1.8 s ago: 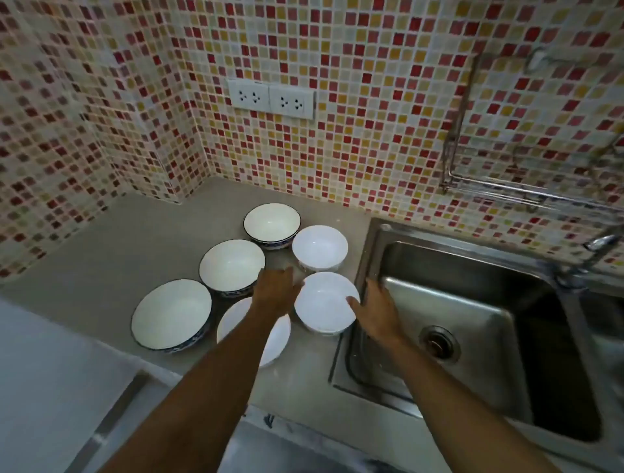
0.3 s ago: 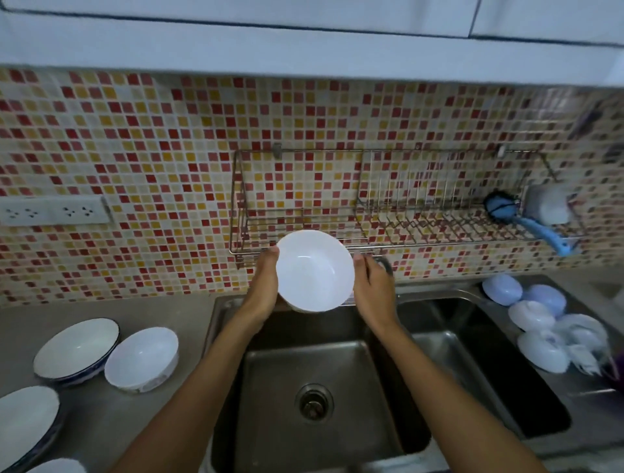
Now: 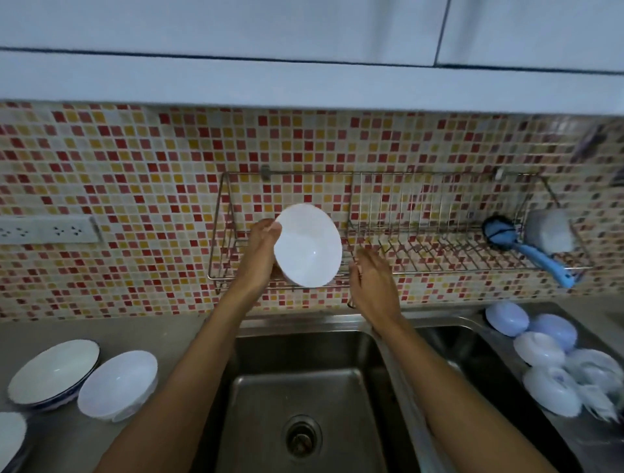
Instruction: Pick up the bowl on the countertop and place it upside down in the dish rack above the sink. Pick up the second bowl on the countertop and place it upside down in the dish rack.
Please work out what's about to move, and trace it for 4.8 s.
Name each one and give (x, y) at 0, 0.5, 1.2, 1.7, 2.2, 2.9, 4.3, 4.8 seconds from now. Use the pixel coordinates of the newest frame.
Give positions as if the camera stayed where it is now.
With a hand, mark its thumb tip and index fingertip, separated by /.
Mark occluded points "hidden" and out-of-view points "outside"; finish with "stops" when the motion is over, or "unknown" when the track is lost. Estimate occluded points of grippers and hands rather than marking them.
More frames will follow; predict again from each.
white bowl with red floral print: (308, 245) (325, 246) (329, 252) (321, 254) (326, 253) stops
white bowl with dark print: outside outside outside outside outside outside outside (222, 361)
left hand: (277, 224)/(276, 218) (329, 267)/(322, 222) (331, 273)/(335, 231) (323, 265)/(327, 237) (325, 262)/(332, 239) (301, 306)/(290, 273) outside (179, 353)/(200, 362)
right hand: (354, 264)/(357, 249) (354, 264)/(363, 251) (356, 263)/(365, 255) (356, 264)/(364, 256) (356, 265)/(364, 257) (334, 297)/(351, 270) outside/(131, 455) (247, 377)/(254, 356)

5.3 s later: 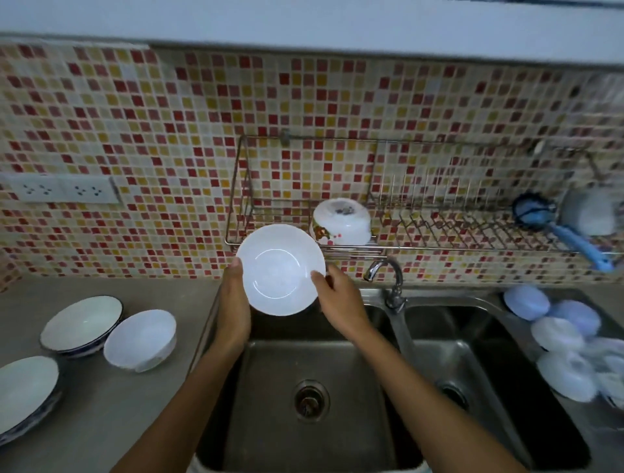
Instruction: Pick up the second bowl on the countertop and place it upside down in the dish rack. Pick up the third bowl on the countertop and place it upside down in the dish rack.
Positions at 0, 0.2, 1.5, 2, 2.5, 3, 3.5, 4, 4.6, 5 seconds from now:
white bowl with dark print: (281, 269) (279, 231) (282, 218) (284, 222) (282, 221) stops
white bowl with bear print: (140, 340) (140, 340) (140, 340) (140, 340) (140, 340) (140, 340) (140, 340) (140, 340) (222, 321) (290, 320)
left hand: (235, 258)/(243, 257) (240, 222)/(244, 219) (296, 242)/(287, 201) (293, 236)/(288, 209) (292, 234)/(285, 219) (236, 316)/(214, 290) (112, 346)/(101, 345) (115, 360)/(119, 348) (191, 310)/(198, 306) (255, 305)/(265, 300)
right hand: (313, 271)/(309, 264) (326, 230)/(315, 241) (341, 227)/(352, 215) (336, 228)/(351, 205) (340, 234)/(353, 221) (271, 324)/(297, 285) (157, 337)/(191, 319) (163, 355)/(164, 347) (241, 346)/(244, 335) (308, 335)/(311, 327)

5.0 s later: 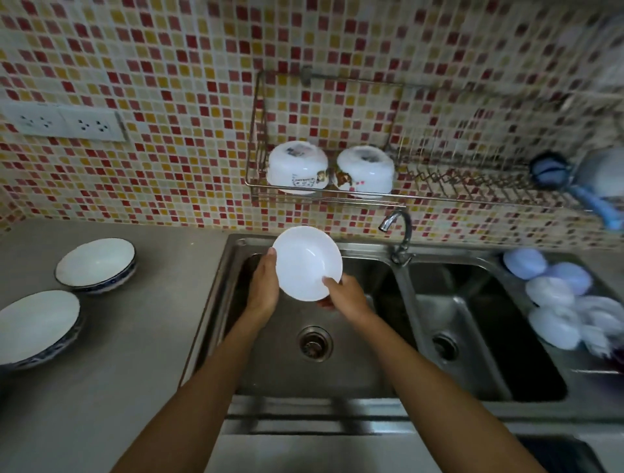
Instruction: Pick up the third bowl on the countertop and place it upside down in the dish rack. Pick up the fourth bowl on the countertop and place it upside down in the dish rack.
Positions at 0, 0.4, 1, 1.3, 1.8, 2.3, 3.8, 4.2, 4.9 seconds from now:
white bowl with bear print: (307, 263) (343, 208) (372, 139) (373, 155) (371, 165) (369, 164) hidden hidden hidden
left hand: (276, 246)/(283, 244) (311, 180)/(305, 167) (381, 164)/(372, 112) (376, 182)/(381, 135) (373, 188)/(383, 143) (376, 170)/(375, 141) outside outside outside
right hand: (323, 278)/(325, 273) (399, 193)/(385, 203) (400, 173)/(414, 153) (399, 177)/(413, 156) (399, 175)/(410, 157) (399, 176)/(410, 158) outside/(20, 365) outside (19, 422)/(25, 408)

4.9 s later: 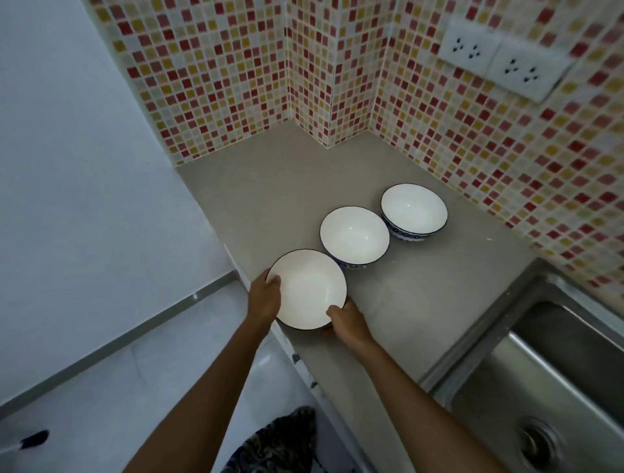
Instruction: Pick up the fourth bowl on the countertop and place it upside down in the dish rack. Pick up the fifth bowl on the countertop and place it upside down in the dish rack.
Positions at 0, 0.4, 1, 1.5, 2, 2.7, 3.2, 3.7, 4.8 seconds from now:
blue-patterned bowl: (306, 290) (446, 341) outside outside outside outside outside outside outside
left hand: (276, 275)/(277, 268) (420, 314)/(417, 306) outside outside outside outside outside outside (455, 281)/(433, 246)
right hand: (327, 310)/(326, 296) (475, 382)/(462, 364) outside outside outside outside outside outside (482, 331)/(512, 304)

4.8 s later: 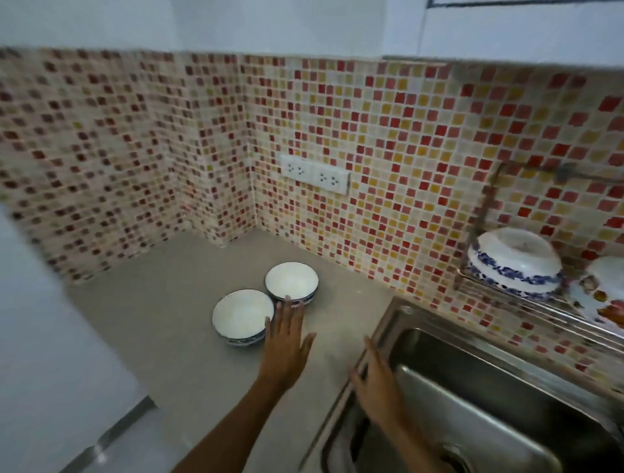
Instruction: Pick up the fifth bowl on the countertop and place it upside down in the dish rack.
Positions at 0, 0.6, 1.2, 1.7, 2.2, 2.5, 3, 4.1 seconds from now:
blue-patterned bowl: (243, 316) (248, 316) (253, 318) (355, 304) (527, 320) (580, 303) outside outside
left hand: (312, 327)/(298, 304) (222, 319)/(214, 314) (224, 321)/(227, 309) (316, 273)/(331, 278) (482, 283)/(495, 287) (543, 265)/(544, 268) outside/(617, 177) outside
right hand: (347, 364)/(365, 335) (253, 325)/(274, 324) (270, 337)/(280, 328) (375, 331)/(387, 318) outside/(594, 353) outside outside outside

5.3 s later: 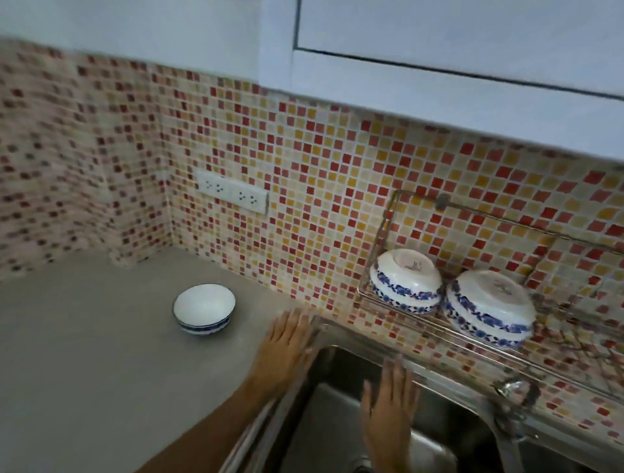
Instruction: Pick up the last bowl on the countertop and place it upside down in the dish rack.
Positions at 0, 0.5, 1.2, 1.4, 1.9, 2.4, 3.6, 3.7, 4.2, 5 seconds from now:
blue-banded bowl: (204, 308) (204, 308) (200, 308) (199, 307) (236, 330) (318, 356) (441, 250) (448, 244) (430, 253) (410, 278)
left hand: (312, 342)/(304, 310) (172, 306)/(154, 298) (177, 309)/(181, 307) (176, 307)/(180, 307) (217, 318)/(217, 319) (298, 322)/(311, 327) (451, 234)/(426, 203) (458, 244)/(437, 206) (440, 290)/(438, 250) (421, 317)/(431, 275)
right hand: (367, 373)/(382, 365) (213, 338)/(237, 320) (219, 318)/(233, 308) (221, 319)/(233, 310) (258, 349)/(269, 334) (341, 379)/(351, 363) (464, 339)/(465, 329) (464, 341)/(464, 330) (458, 341)/(461, 329) (456, 342)/(460, 330)

